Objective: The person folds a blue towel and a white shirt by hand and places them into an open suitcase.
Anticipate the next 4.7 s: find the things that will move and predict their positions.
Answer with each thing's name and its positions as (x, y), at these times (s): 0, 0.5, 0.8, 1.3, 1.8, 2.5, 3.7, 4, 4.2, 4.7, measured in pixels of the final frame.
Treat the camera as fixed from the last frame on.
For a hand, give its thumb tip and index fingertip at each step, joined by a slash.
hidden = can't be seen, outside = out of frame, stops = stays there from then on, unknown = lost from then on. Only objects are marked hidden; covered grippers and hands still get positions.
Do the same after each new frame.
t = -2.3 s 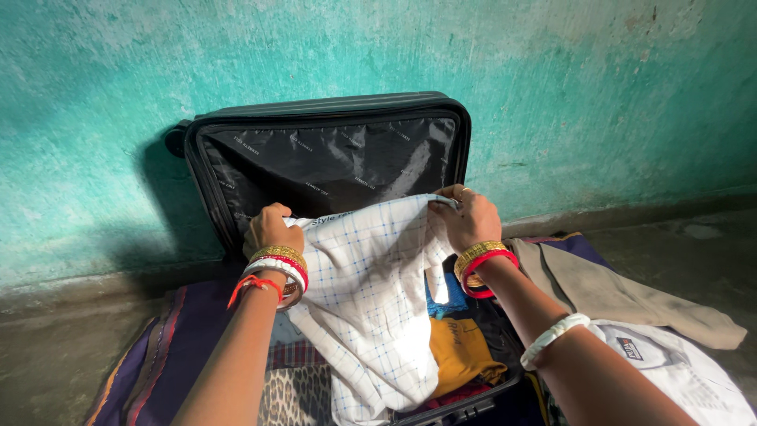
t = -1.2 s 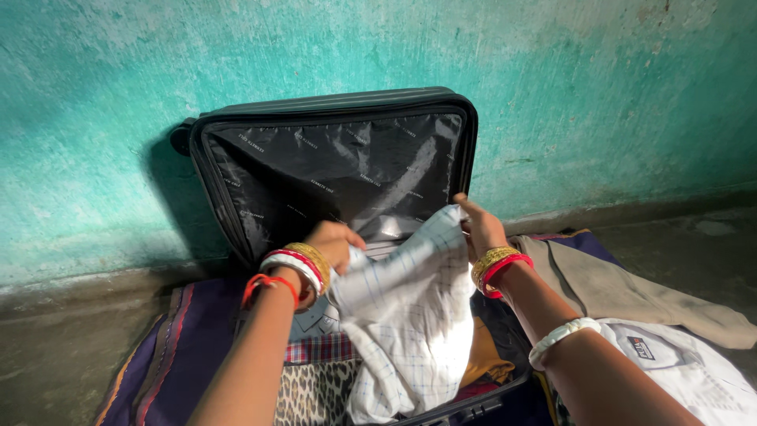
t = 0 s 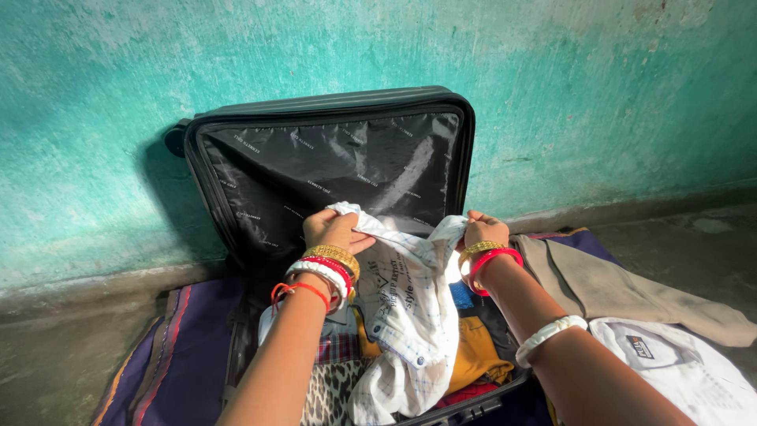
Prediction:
white shirt with blue checks: (405, 308) (401, 300) (393, 289) (407, 308) (400, 312) (370, 292) (366, 286) (360, 280) (367, 275) (375, 270)
left hand: (355, 214)/(359, 214) (354, 208)/(353, 202) (334, 194)/(320, 186) (370, 213)/(358, 192) (384, 200)/(367, 194) (358, 158)/(353, 152) (310, 165)/(308, 153) (314, 157)/(314, 145) (309, 160)/(310, 147) (315, 161)/(315, 147)
right hand: (472, 221)/(467, 214) (448, 211)/(458, 195) (448, 201)/(465, 176) (405, 207)/(431, 165) (393, 216)/(418, 175) (373, 248)/(378, 235) (380, 310)/(383, 301) (364, 316)/(383, 313) (373, 294)/(379, 293) (392, 265)/(397, 251)

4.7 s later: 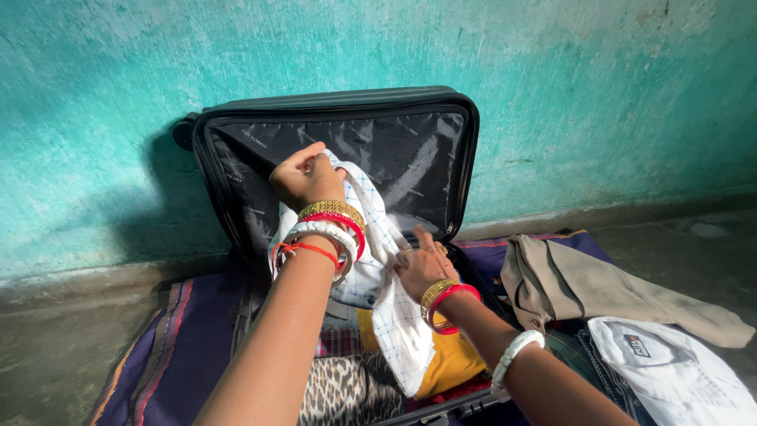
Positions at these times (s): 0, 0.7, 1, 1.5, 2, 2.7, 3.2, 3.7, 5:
white shirt with blue checks: (378, 266) (381, 261) (381, 285) (371, 247) (398, 286) (370, 270) (395, 273) stops
left hand: (321, 157)/(321, 143) (304, 206)/(302, 210) (322, 266)/(313, 262) (304, 209)/(296, 211) (333, 249)/(349, 265) (318, 189)/(328, 190) (346, 175)/(368, 178) (329, 174)/(352, 177) (342, 205)/(341, 208)
right hand: (394, 262)/(400, 248) (452, 219)/(466, 202) (445, 216)/(438, 210) (437, 212)/(428, 211) (443, 212)/(427, 216) (384, 286)/(372, 298) (438, 219)/(424, 247) (406, 219)/(392, 234) (429, 225)/(468, 164)

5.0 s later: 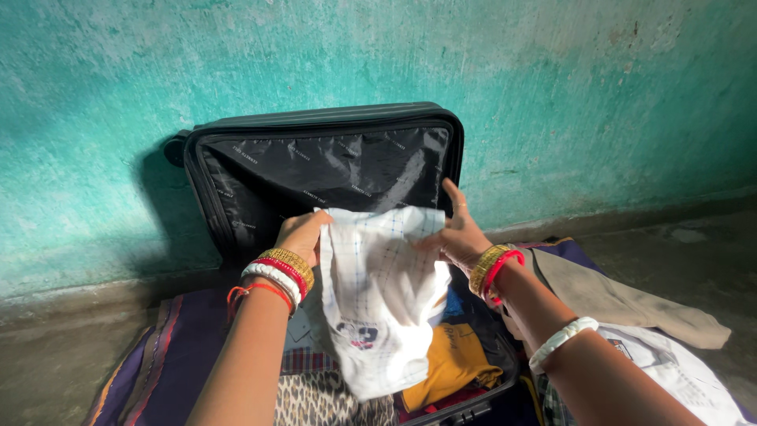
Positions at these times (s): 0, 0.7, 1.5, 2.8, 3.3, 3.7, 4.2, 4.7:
white shirt with blue checks: (378, 290) (403, 276) (384, 278) (383, 276) (385, 287) (373, 298) (375, 307) (376, 297)
left hand: (331, 219)/(330, 223) (329, 232)/(317, 240) (343, 226)/(341, 215) (324, 219)/(322, 219) (312, 229)/(283, 227) (320, 210)/(320, 220) (320, 232)/(308, 241) (312, 211)/(303, 229)
right hand: (415, 239)/(453, 179) (416, 204)/(440, 161) (433, 233)/(437, 194) (429, 216)/(436, 214) (382, 252)/(382, 259) (356, 268)/(354, 255) (419, 274)/(418, 272) (428, 227)/(431, 223)

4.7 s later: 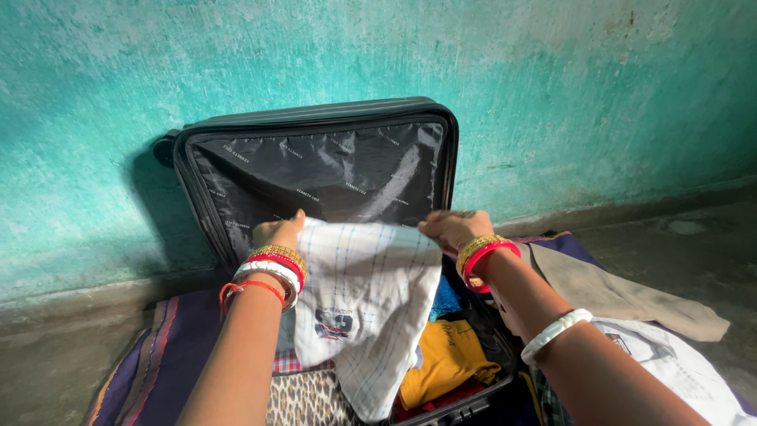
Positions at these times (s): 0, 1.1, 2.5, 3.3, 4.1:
white shirt with blue checks: (369, 298) (368, 259) (349, 281) (367, 296) (362, 299)
left hand: (302, 213)/(293, 231) (317, 191)/(315, 179) (300, 216)/(292, 212) (339, 183)/(343, 201) (350, 219)/(372, 192)
right hand: (420, 226)/(424, 222) (427, 221)/(434, 182) (353, 248)/(328, 242) (350, 247)/(346, 211) (406, 255)/(402, 209)

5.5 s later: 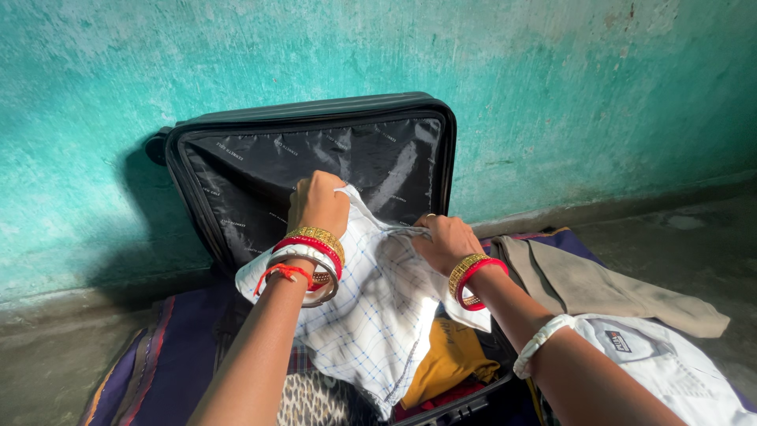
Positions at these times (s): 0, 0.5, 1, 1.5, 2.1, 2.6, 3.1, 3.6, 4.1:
white shirt with blue checks: (373, 296) (360, 302) (359, 307) (384, 272) (406, 286) (404, 302) (413, 297) (402, 308) (394, 282)
left hand: (336, 191)/(342, 185) (343, 186)/(347, 177) (365, 187)/(370, 170) (390, 170)/(387, 158) (384, 229)/(357, 182) (372, 279)/(358, 250) (362, 262)/(361, 267) (353, 230)/(352, 238) (350, 248)/(369, 216)
right hand: (419, 241)/(417, 231) (383, 242)/(386, 254) (381, 216)/(364, 233) (385, 194)/(363, 211) (402, 209)/(390, 221) (403, 209)/(399, 220) (424, 200)/(418, 205) (429, 215)/(446, 243) (432, 226)/(445, 272)

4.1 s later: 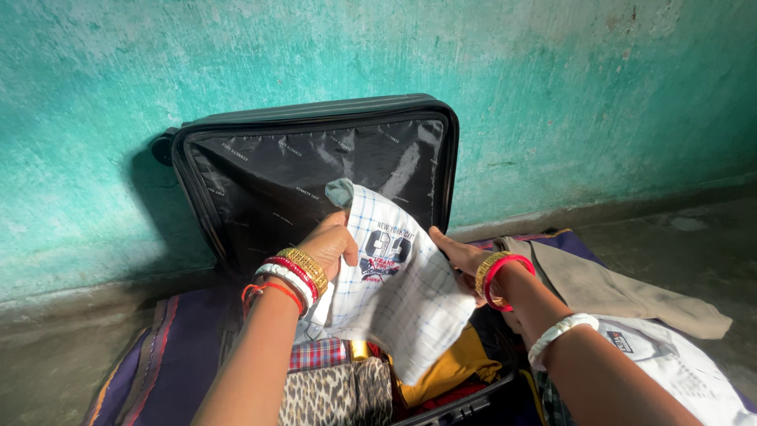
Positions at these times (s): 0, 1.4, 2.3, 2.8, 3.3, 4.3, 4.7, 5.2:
white shirt with blue checks: (396, 284) (399, 273) (397, 267) (390, 273) (394, 265) (397, 257) (411, 246) (393, 252)
left hand: (352, 249)/(371, 218) (356, 225)/(345, 235) (348, 226)/(343, 234) (339, 207)/(343, 212) (361, 197)/(357, 202) (369, 220)/(354, 193) (373, 220)/(329, 179) (350, 202)/(342, 186)
right hand: (434, 227)/(447, 274) (450, 231)/(444, 218) (435, 256)/(451, 236) (445, 247)/(439, 224) (451, 245)/(455, 223) (447, 249)/(474, 226) (454, 202)/(478, 212) (432, 251)/(433, 244)

